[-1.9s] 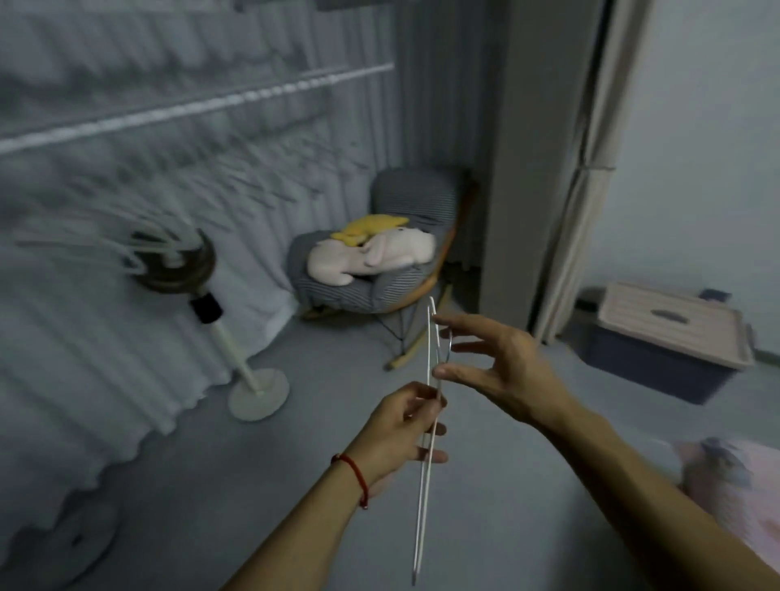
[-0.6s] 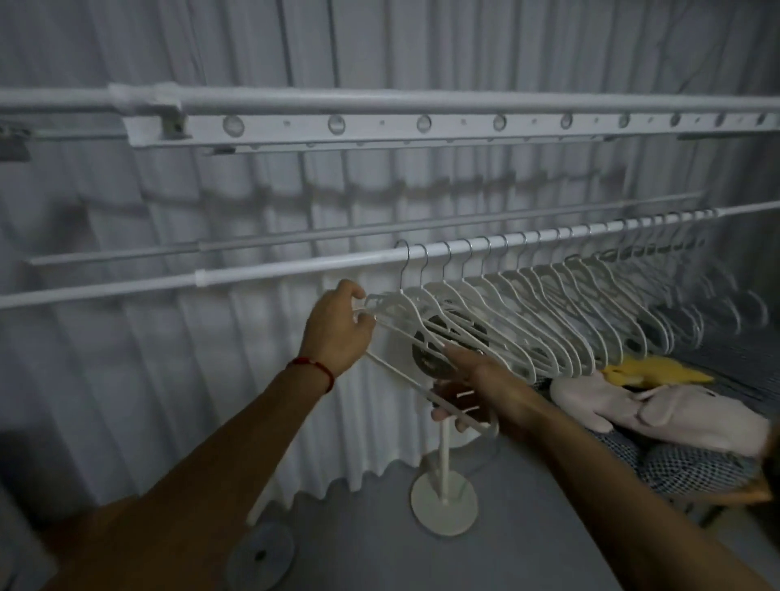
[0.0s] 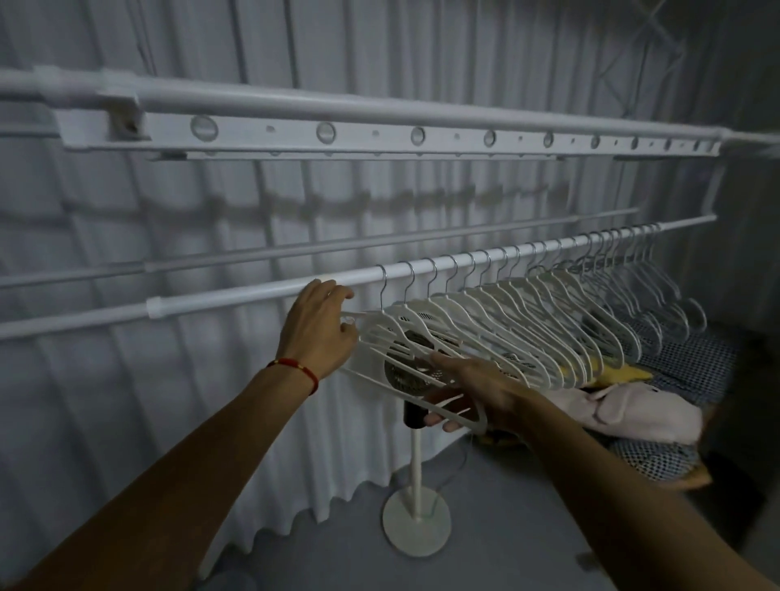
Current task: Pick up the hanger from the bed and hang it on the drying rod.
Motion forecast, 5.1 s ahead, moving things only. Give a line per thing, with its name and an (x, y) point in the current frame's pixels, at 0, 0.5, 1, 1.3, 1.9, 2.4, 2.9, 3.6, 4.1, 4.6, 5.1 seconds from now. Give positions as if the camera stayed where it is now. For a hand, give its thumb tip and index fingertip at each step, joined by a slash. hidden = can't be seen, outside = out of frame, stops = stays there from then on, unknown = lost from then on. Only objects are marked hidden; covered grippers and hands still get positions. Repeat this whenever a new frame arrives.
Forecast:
white hanger with metal hook: hidden hidden hidden hidden hidden hidden hidden hidden outside outside (418, 442)
left hand: (348, 324)/(350, 294) (408, 379)/(418, 345) outside/(708, 566) outside unknown
right hand: (431, 353)/(418, 370) (458, 413)/(452, 423) outside outside unknown

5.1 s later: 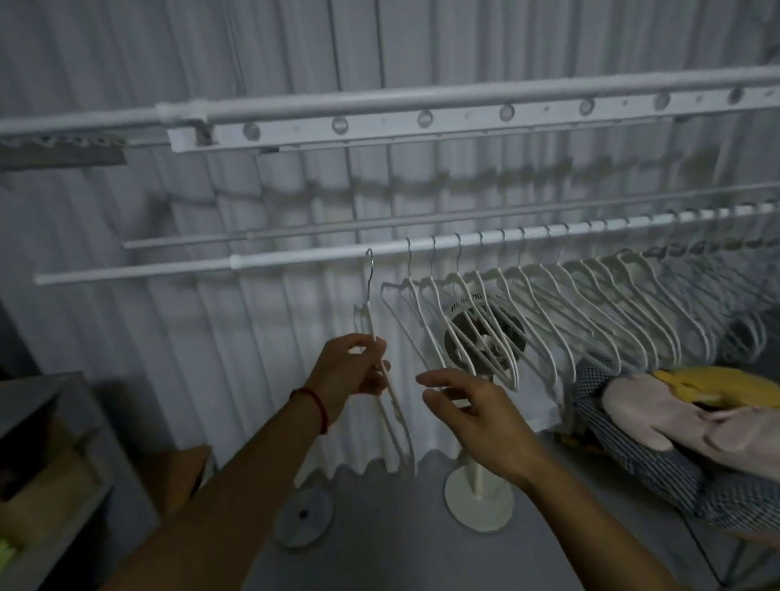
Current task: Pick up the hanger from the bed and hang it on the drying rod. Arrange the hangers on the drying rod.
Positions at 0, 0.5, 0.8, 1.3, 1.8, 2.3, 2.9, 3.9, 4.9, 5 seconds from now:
white hanger with metal hook: (423, 329) (423, 329) (429, 325) (428, 337) (445, 342) hidden hidden hidden hidden hidden
white hanger with metal hook: (385, 378) (402, 332) (401, 328) (402, 324) (435, 323) (522, 315) (615, 299) hidden hidden hidden
bunch of white and grey hangers: (591, 311) (591, 311) (591, 311) (588, 314) (603, 317) (630, 314) (641, 327) (681, 323) (726, 317) (730, 317)
left hand: (384, 342)/(385, 349) (401, 309)/(401, 316) (402, 306)/(400, 314) (408, 297)/(386, 290) (453, 275)/(420, 260) (539, 263)/(492, 253) (629, 257)/(587, 243) (775, 239)/(708, 229) outside/(748, 226) outside/(747, 226)
right hand: (429, 391)/(417, 376) (453, 335)/(443, 328) (437, 323)/(427, 317) (454, 291)/(446, 287) (529, 294)/(518, 290) (641, 293)/(631, 288) (715, 264)/(707, 261) outside outside/(779, 228) outside

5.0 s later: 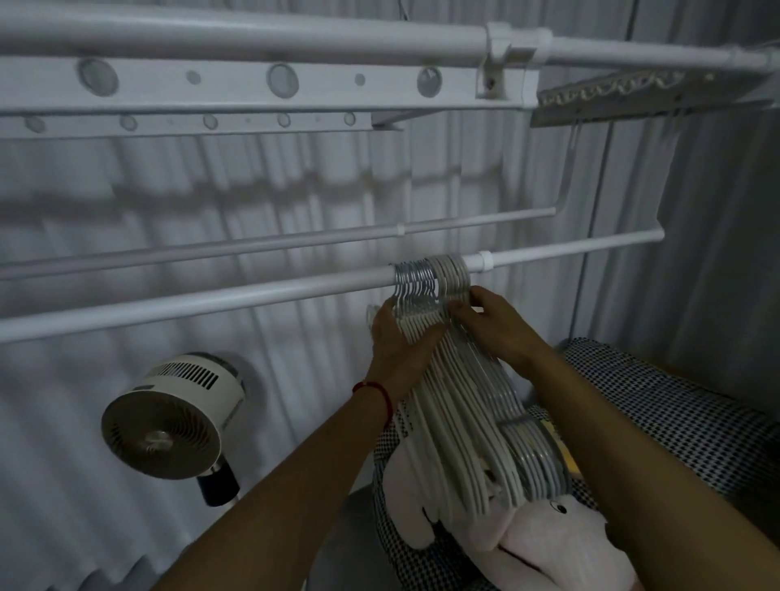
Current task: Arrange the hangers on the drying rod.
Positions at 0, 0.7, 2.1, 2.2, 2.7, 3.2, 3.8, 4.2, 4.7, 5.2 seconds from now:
white hanger with metal hook: hidden hidden (348, 425) (349, 424) (341, 427) (337, 428) (346, 432) (343, 436) (339, 442) (333, 440)
bunch of white and grey hangers: (463, 390) (430, 393) (413, 398) (413, 397) (409, 400) (405, 401) (405, 403) stops
left hand: (447, 316)/(404, 293) (399, 342)/(354, 310) (377, 376)/(374, 370) (379, 375)/(375, 370) (382, 383)/(376, 366) (372, 385)/(367, 368) (376, 409)/(378, 402) (375, 409)/(380, 406) (373, 415)/(372, 390) (367, 411)/(361, 389)
right hand: (451, 299)/(449, 295) (443, 344)/(437, 360) (427, 382)/(421, 386) (425, 381)/(419, 386) (422, 385)/(417, 391) (415, 389)/(411, 395) (412, 403)/(412, 395) (405, 409)/(409, 398) (405, 413)/(408, 403) (410, 408)/(410, 408)

